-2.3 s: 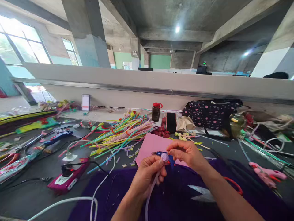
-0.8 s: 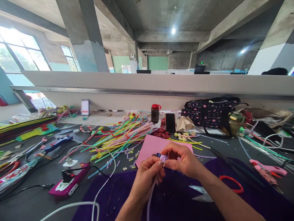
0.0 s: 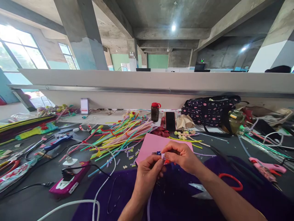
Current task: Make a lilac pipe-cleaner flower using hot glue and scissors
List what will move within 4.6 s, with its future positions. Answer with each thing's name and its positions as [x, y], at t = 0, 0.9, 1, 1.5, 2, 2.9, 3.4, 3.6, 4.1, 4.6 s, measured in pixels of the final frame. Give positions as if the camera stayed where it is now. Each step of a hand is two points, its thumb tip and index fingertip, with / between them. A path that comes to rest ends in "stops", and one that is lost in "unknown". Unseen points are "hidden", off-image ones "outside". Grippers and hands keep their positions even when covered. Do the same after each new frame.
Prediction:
lilac pipe-cleaner flower with stem: [163, 157] [157, 157] [159, 156] [160, 159] [139, 151] [152, 153] [165, 167] [167, 169] [167, 163] [156, 156]
left hand: [164, 160]/[165, 162] [157, 164]/[158, 158] [158, 165]/[160, 160] [158, 164]/[159, 165] [141, 156]/[143, 157] [153, 157]/[154, 155] [166, 171]/[166, 172] [168, 175]/[168, 175] [169, 171]/[169, 172] [157, 160]/[159, 161]
right hand: [165, 154]/[162, 154] [156, 169]/[159, 173] [157, 171]/[160, 173] [158, 172]/[158, 176] [154, 190]/[157, 195] [166, 162]/[167, 165] [170, 177]/[160, 159] [168, 179]/[161, 171] [165, 169]/[164, 166] [162, 160]/[162, 162]

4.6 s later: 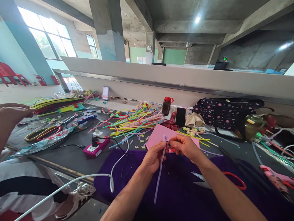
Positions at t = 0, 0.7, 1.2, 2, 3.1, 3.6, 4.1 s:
lilac pipe-cleaner flower with stem: [165, 139] [157, 139] [136, 138] [144, 151] [139, 148] [140, 150] [140, 151]
short lilac and yellow pipe-cleaner offcuts: [141, 141] [141, 141] [141, 141] [141, 141] [139, 144] [138, 144] [136, 146]
left hand: [166, 143]/[168, 145] [160, 143]/[160, 145] [138, 142]/[138, 145] [145, 155]/[145, 160] [141, 151]/[141, 156] [142, 153]/[141, 159] [141, 154]/[141, 160]
right hand: [171, 143]/[170, 145] [163, 157]/[165, 163] [163, 167]/[163, 173] [150, 139]/[149, 139] [136, 134]/[135, 134] [147, 134]/[144, 135] [147, 134]/[146, 135]

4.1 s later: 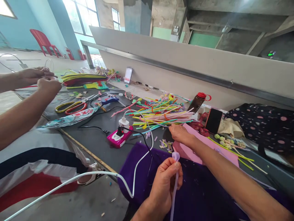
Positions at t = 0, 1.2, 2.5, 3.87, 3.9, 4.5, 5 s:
lilac pipe-cleaner flower with stem: [176, 157] [177, 159] [177, 159] [175, 157] [175, 156] [198, 156] [236, 160]
short lilac pipe-cleaner piece: hidden hidden hidden [165, 138] [166, 138] [209, 168] [240, 168]
left hand: [179, 163]/[177, 170] [179, 165]/[178, 171] [179, 166]/[178, 171] [178, 163]/[177, 170] [178, 163]/[176, 169] [201, 165]/[199, 168] [241, 166]/[236, 171]
right hand: [174, 131]/[171, 132] [155, 131]/[150, 131] [160, 139]/[159, 139] [168, 138]/[165, 140] [169, 139]/[166, 140] [213, 173]/[211, 170] [244, 173]/[243, 174]

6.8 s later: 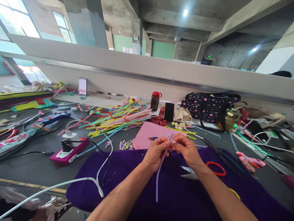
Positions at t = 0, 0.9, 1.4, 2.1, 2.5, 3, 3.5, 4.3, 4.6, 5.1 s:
lilac pipe-cleaner flower with stem: [170, 138] [175, 143] [175, 143] [171, 140] [171, 138] [171, 138] [170, 139] [172, 141] [174, 143] [173, 141]
short lilac pipe-cleaner piece: [173, 141] [178, 141] [179, 141] [185, 136] [179, 137] [185, 133] [187, 133] [173, 146] hidden hidden
left hand: [171, 142]/[169, 144] [176, 147]/[173, 147] [176, 147]/[172, 147] [172, 146]/[168, 145] [171, 144]/[167, 143] [171, 144]/[168, 144] [171, 144]/[168, 143] [173, 144]/[169, 144] stops
right hand: [173, 144]/[173, 145] [181, 140]/[179, 141] [181, 140]/[180, 143] [185, 136]/[188, 138] [181, 140]/[179, 136] [188, 136]/[185, 131] [189, 135]/[186, 135] [173, 145]/[174, 147] stops

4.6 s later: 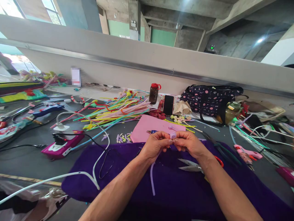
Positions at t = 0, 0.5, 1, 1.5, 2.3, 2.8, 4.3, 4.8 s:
lilac pipe-cleaner flower with stem: [173, 136] [172, 134] [172, 134] [169, 132] [156, 123] [149, 121] [171, 136] [167, 131]
blue hot glue gun with red trigger: [153, 132] [153, 132] [153, 132] [153, 132] [164, 137] [166, 130] [186, 118] [185, 119]
left hand: [173, 141]/[169, 140] [172, 140]/[168, 138] [172, 140]/[169, 137] [169, 137]/[167, 135] [156, 128]/[154, 127] [150, 126]/[148, 124] [172, 142]/[169, 139] [166, 137]/[163, 135]
right hand: [173, 141]/[173, 143] [174, 139]/[175, 141] [175, 139]/[175, 142] [172, 138]/[172, 141] [160, 142]/[168, 146] [169, 137]/[169, 138] [189, 130]/[186, 125] [190, 127]/[187, 126]

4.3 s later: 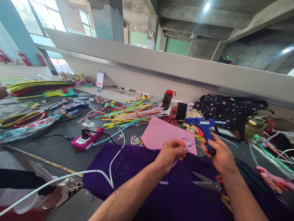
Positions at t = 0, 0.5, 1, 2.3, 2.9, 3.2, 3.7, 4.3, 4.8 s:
lilac pipe-cleaner flower with stem: [188, 145] [185, 139] [175, 132] [170, 131] stops
blue hot glue gun with red trigger: [205, 128] [204, 129] [223, 136] [199, 142] [198, 143] [197, 143] [198, 142] stops
left hand: [189, 151]/[185, 147] [183, 144]/[180, 142] [176, 136]/[172, 134] stops
right hand: [208, 141]/[204, 135] [210, 138]/[205, 137] [218, 149]/[218, 142] [201, 158]/[198, 149] [200, 157]/[196, 150] [199, 158]/[196, 150] [199, 156]/[197, 150] [200, 157]/[197, 149] [201, 156]/[199, 146]

